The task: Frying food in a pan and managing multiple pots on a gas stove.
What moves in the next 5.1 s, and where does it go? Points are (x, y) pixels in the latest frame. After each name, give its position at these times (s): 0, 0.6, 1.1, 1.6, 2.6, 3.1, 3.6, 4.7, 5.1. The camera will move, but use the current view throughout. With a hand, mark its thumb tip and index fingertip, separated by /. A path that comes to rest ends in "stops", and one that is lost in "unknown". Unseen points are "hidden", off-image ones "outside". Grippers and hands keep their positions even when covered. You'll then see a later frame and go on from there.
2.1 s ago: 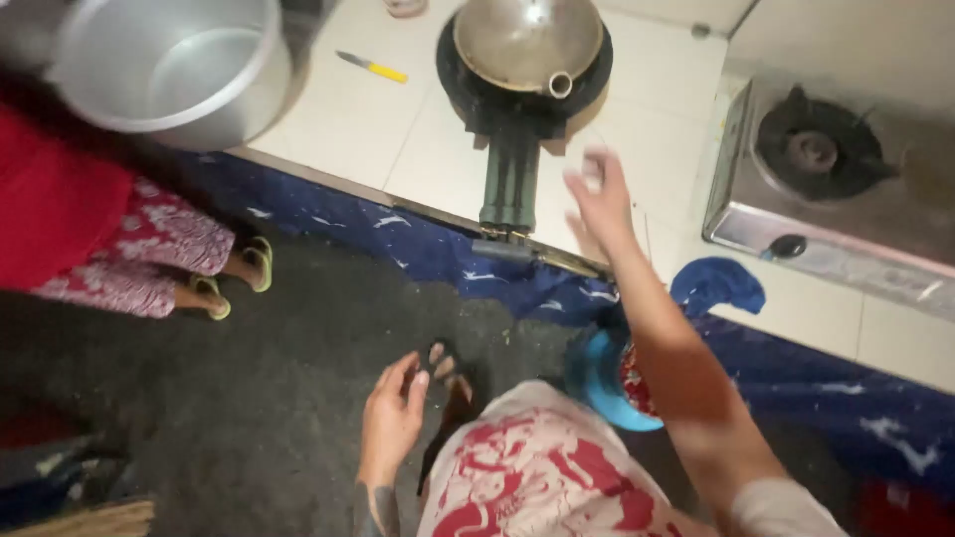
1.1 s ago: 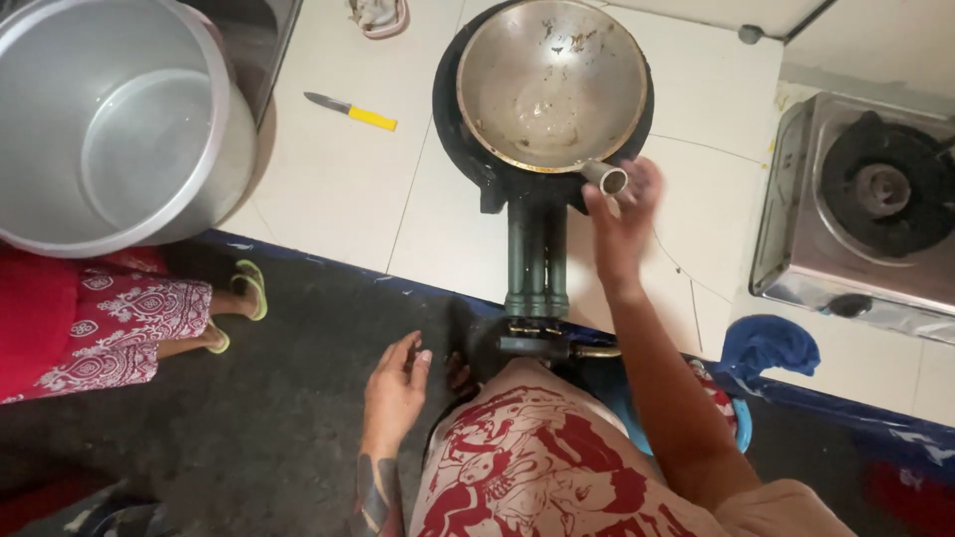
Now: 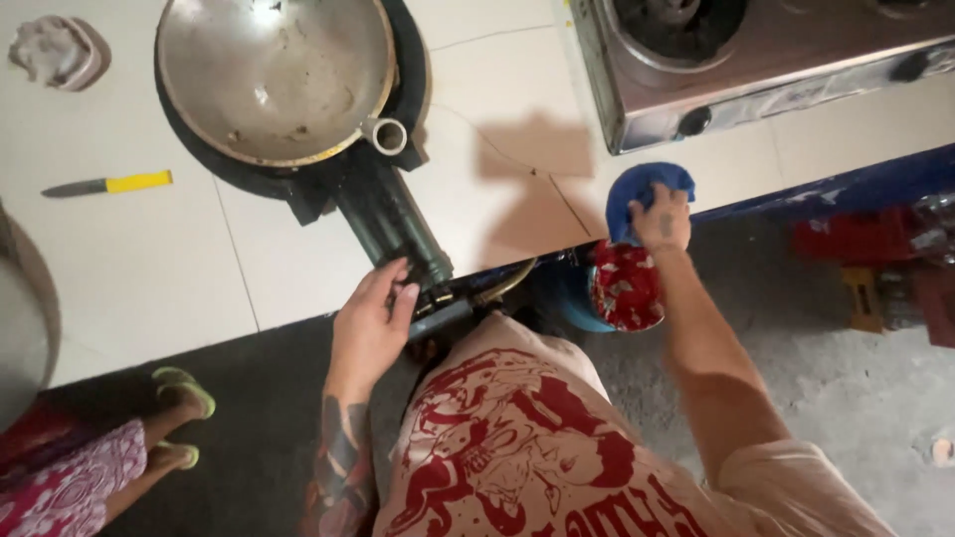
silver metal wok: (276, 63) (276, 63) (276, 63) (276, 63) (264, 51) (282, 66) (292, 72) (285, 106) (284, 100)
red and white patterned cloth: (627, 286) (621, 274) (615, 269) (562, 173) (382, 111) (412, 45) (527, 33) (500, 29) (484, 37)
left hand: (415, 289)/(405, 262) (411, 288)/(402, 265) (393, 298)/(383, 272) (384, 301)/(375, 275) (356, 344)/(345, 319) (350, 355)/(339, 329) (338, 351)/(328, 322) (338, 357)/(325, 331) (337, 359)/(325, 334)
right hand: (631, 204)/(653, 187) (600, 293)/(611, 288) (637, 288)/(641, 305) (592, 189)/(596, 185) (351, 147)/(389, 76) (379, 64)/(406, 25) (492, 70)/outside (473, 77)/outside (458, 79)/outside

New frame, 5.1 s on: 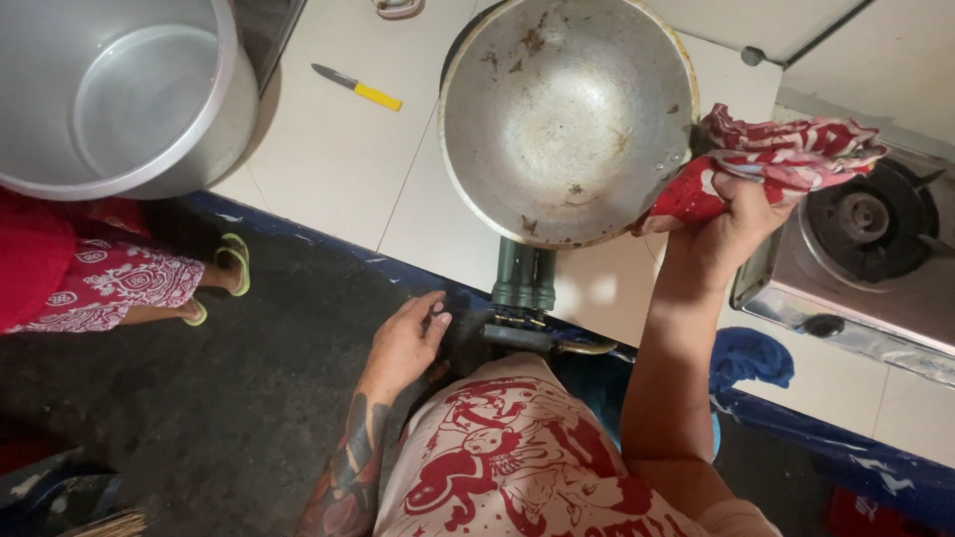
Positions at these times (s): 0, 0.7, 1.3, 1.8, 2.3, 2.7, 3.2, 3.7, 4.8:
silver metal wok: (569, 119) (568, 75) (562, 67) (559, 69) (558, 72) (557, 73) (557, 74) (551, 76) (544, 76)
red and white patterned cloth: (758, 166) (693, 102) (674, 111) (670, 116) (663, 115) stops
left hand: (445, 317)/(442, 294) (424, 327)/(422, 305) (440, 314)/(435, 293) (443, 316)/(438, 295) (437, 327)/(430, 306) (433, 335)/(426, 313) (433, 336)/(428, 314) (446, 334)/(433, 301) (487, 316)/(475, 261)
right hand: (720, 180)/(793, 132) (670, 116)/(699, 101) (644, 117)/(684, 98) (633, 122)/(670, 107) (626, 115)/(666, 99) stops

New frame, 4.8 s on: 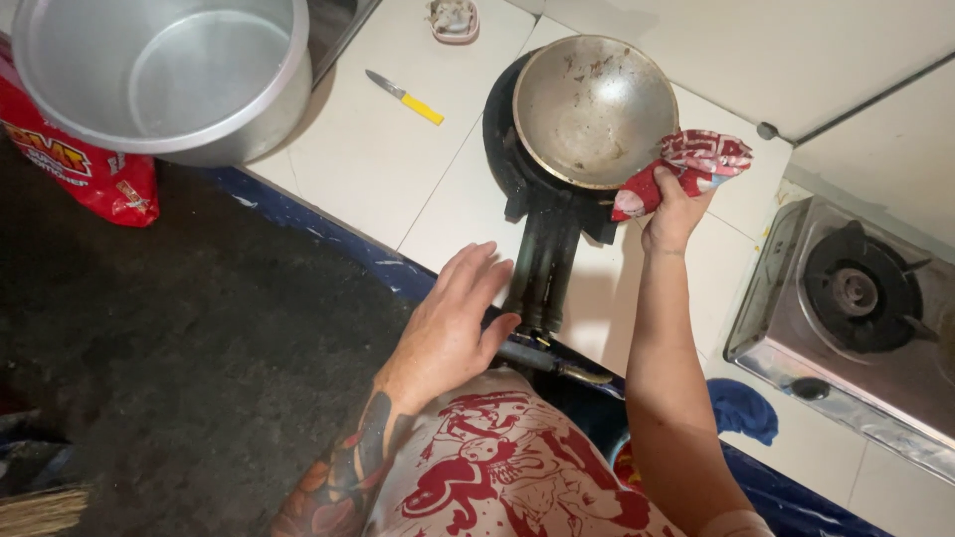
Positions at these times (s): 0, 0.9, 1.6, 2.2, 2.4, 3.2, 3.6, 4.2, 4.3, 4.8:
red and white patterned cloth: (686, 167) (686, 168) (685, 168) (686, 167) (686, 167) (687, 167) (711, 222) (664, 341) (711, 378) (708, 367)
left hand: (515, 318)/(511, 266) (496, 314)/(489, 264) (497, 313)/(492, 264) (497, 313)/(492, 265) (497, 314)/(492, 264) (492, 317)/(486, 269) (497, 314)/(494, 271) (623, 406)/(634, 376) (615, 401)/(635, 371) (723, 404)/(717, 400)
right hand: (650, 163)/(689, 151) (648, 162)/(687, 150) (650, 161)/(688, 152) (651, 161)/(688, 150) (652, 163)/(688, 151) (655, 167)/(693, 152) (690, 232)/(718, 213) (654, 357)/(642, 373) (677, 373)/(682, 380) (704, 396)/(697, 387)

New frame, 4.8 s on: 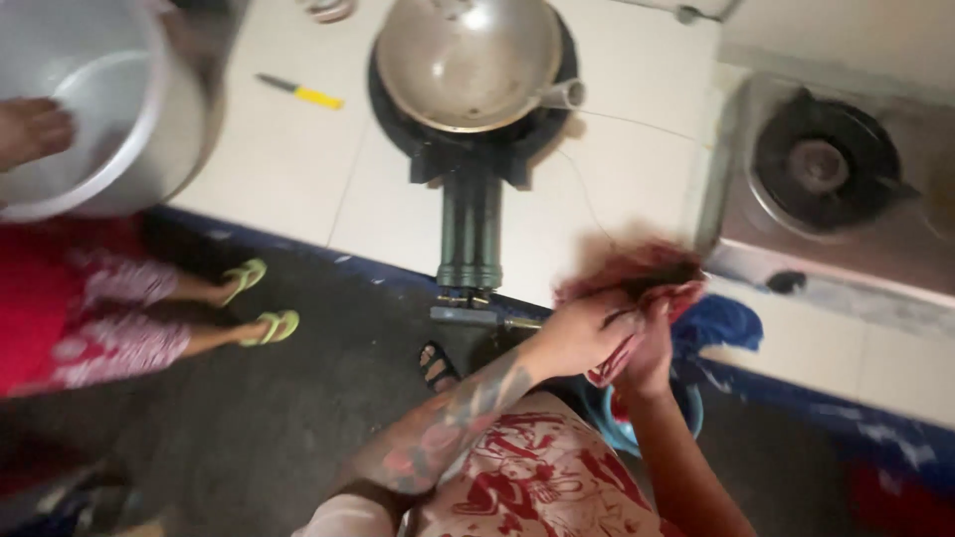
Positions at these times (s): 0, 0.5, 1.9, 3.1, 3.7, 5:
red and white patterned cloth: (639, 286) (657, 263) hidden hidden hidden hidden
left hand: (638, 322)/(636, 319) (658, 330)/(647, 303) outside outside outside unknown
right hand: (656, 316)/(647, 309) (653, 282)/(658, 252) outside outside outside outside

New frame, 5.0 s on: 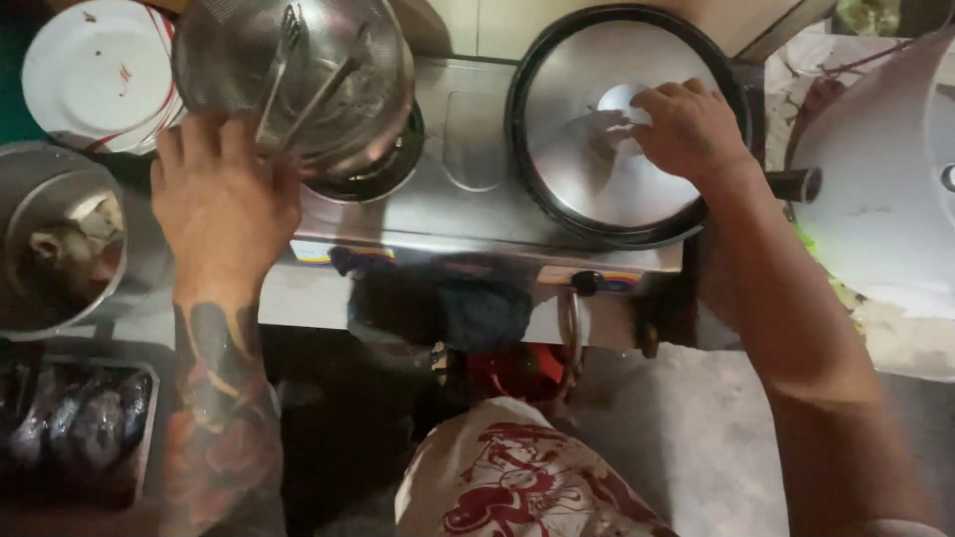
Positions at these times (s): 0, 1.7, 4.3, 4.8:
round metal pan lid: (624, 122) (896, 517) outside outside
metal tongs: (298, 90) (576, 199) hidden hidden
left hand: (287, 162)/(245, 133) (516, 260)/(496, 221) unknown
right hand: (634, 126)/(639, 103) (932, 522)/(919, 521) outside outside

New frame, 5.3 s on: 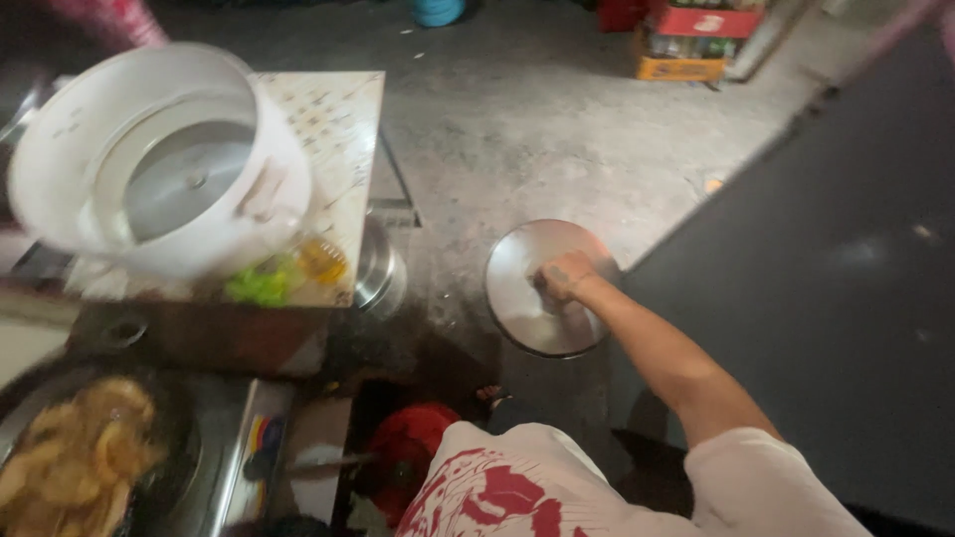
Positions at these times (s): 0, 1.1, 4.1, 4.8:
round metal pan lid: (552, 286) (533, 298) (363, 219) (296, 274)
metal tongs: hidden (80, 520) outside outside
left hand: (77, 505)/(71, 505) outside outside outside
right hand: (547, 287)/(542, 285) (516, 300)/(526, 294) (351, 186)/(382, 190) (292, 250)/(329, 260)

